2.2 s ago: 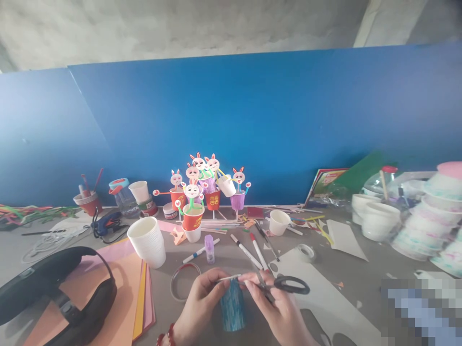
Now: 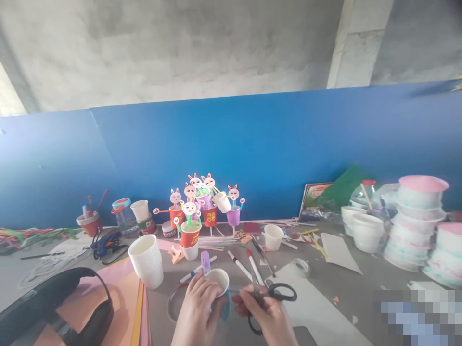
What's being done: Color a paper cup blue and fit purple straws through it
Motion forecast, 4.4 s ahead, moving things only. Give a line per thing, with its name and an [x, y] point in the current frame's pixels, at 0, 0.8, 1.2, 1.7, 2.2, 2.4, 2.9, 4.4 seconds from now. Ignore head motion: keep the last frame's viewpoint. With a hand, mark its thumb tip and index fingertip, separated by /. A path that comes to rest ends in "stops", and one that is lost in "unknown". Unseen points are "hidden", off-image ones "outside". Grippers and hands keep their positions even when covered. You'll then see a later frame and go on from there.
blue-colored paper cup: [218, 293] [223, 285] [233, 297] [230, 324] [220, 344] [221, 314] [224, 312] [227, 297]
black-handled scissors: [260, 298] [264, 297] [266, 305] [266, 315] [262, 307] [261, 299] [262, 297] [265, 298]
left hand: [219, 295]/[225, 300] [227, 294]/[236, 298] [231, 290]/[226, 305] [233, 296]/[224, 312] [234, 312]/[227, 314] [227, 303]/[232, 283] [226, 320]/[237, 298] [234, 305]/[237, 288]
right hand: [241, 290]/[236, 300] [246, 283]/[239, 304] [245, 292]/[245, 310] [244, 305]/[243, 322] [241, 311]/[248, 332] [243, 298]/[250, 318] [245, 296]/[253, 311] [246, 289]/[248, 310]

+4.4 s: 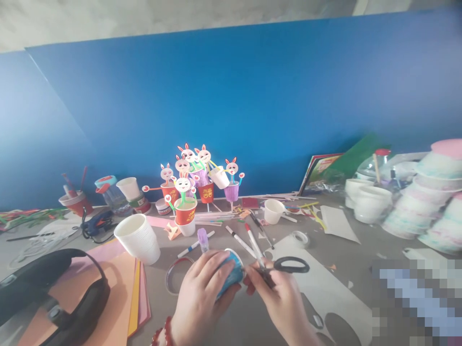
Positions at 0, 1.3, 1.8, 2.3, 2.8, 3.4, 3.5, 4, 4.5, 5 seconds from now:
blue-colored paper cup: [227, 274] [227, 290] [227, 279] [229, 279] [233, 296] [229, 290] [229, 288] [228, 289] [231, 293] [227, 276]
black-handled scissors: [266, 274] [264, 278] [264, 272] [264, 279] [273, 302] [259, 284] [258, 282] [258, 285] [267, 291] [269, 282]
left hand: [234, 280]/[236, 265] [234, 296]/[241, 280] [232, 281]/[225, 253] [232, 297]/[227, 250] [237, 330]/[242, 268] [233, 316]/[235, 258] [231, 313]/[234, 256] [230, 312]/[237, 258] [237, 334]/[241, 267] [243, 309]/[226, 251]
right hand: [247, 267]/[248, 284] [245, 278]/[257, 299] [244, 275]/[255, 293] [244, 278]/[254, 299] [253, 313]/[246, 323] [242, 288]/[257, 307] [241, 286]/[257, 305] [240, 287]/[256, 306] [246, 301]/[254, 315] [249, 276]/[260, 293]

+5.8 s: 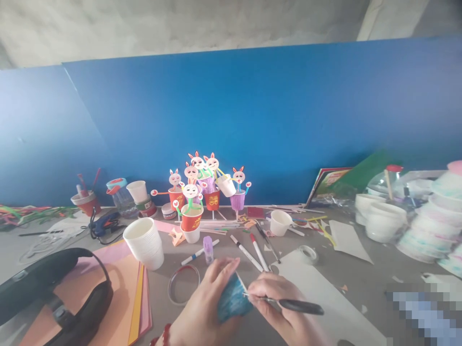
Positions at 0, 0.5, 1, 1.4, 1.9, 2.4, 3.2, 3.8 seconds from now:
blue-colored paper cup: [232, 298] [230, 295] [229, 293] [232, 294] [231, 304] [231, 299] [237, 280] [234, 286]
black-handled scissors: [279, 303] [272, 297] [271, 290] [270, 290] [267, 299] [272, 293] [276, 282] [273, 283]
left hand: [228, 314]/[240, 263] [232, 310]/[238, 271] [229, 298]/[232, 269] [231, 305]/[235, 270] [228, 320]/[245, 283] [234, 301]/[235, 274] [231, 287]/[235, 269] [229, 298]/[237, 274]
right hand: [252, 292]/[252, 304] [254, 283]/[255, 298] [252, 282]/[257, 319] [252, 284]/[254, 309] [253, 292]/[251, 311] [256, 288]/[254, 302] [259, 276]/[256, 282] [254, 279]/[253, 291]

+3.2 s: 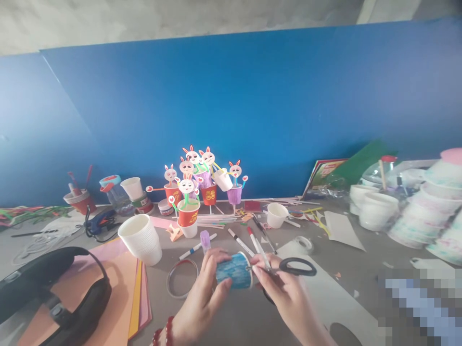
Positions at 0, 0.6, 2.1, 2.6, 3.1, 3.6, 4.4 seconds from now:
blue-colored paper cup: [234, 272] [231, 278] [232, 281] [234, 278] [237, 281] [234, 288] [232, 286]
black-handled scissors: [273, 273] [269, 274] [263, 272] [271, 271] [274, 273] [271, 282] [277, 281]
left hand: [229, 279]/[232, 262] [226, 290]/[234, 266] [226, 293]/[234, 273] [229, 287]/[231, 267] [237, 291]/[236, 270] [231, 293]/[229, 273] [228, 293]/[229, 270]
right hand: [256, 268]/[253, 273] [251, 271]/[251, 282] [246, 273]/[257, 293] [253, 266]/[260, 291] [256, 270]/[258, 288] [255, 276]/[257, 292] [261, 280]/[260, 293]

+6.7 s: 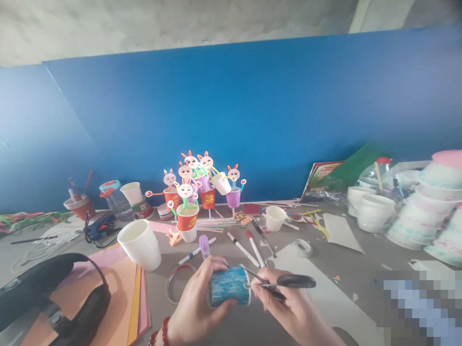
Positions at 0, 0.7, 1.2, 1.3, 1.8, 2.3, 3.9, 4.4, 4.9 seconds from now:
blue-colored paper cup: [230, 287] [229, 297] [230, 295] [230, 295] [233, 295] [234, 296] [237, 302] [238, 302] [230, 302]
black-handled scissors: [273, 285] [274, 313] [270, 307] [269, 302] [273, 287] [273, 293] hidden hidden [290, 295]
left hand: [230, 298]/[229, 273] [229, 302]/[243, 275] [227, 305]/[244, 276] [226, 305]/[244, 275] [227, 306]/[246, 271] [230, 306]/[247, 275] [240, 328]/[229, 279] [236, 334]/[224, 279] [211, 304]/[225, 265]
right hand: [254, 283]/[262, 302] [249, 296]/[246, 310] [249, 290]/[246, 303] [250, 288]/[249, 304] [253, 282]/[258, 313] [255, 291]/[256, 311] unknown

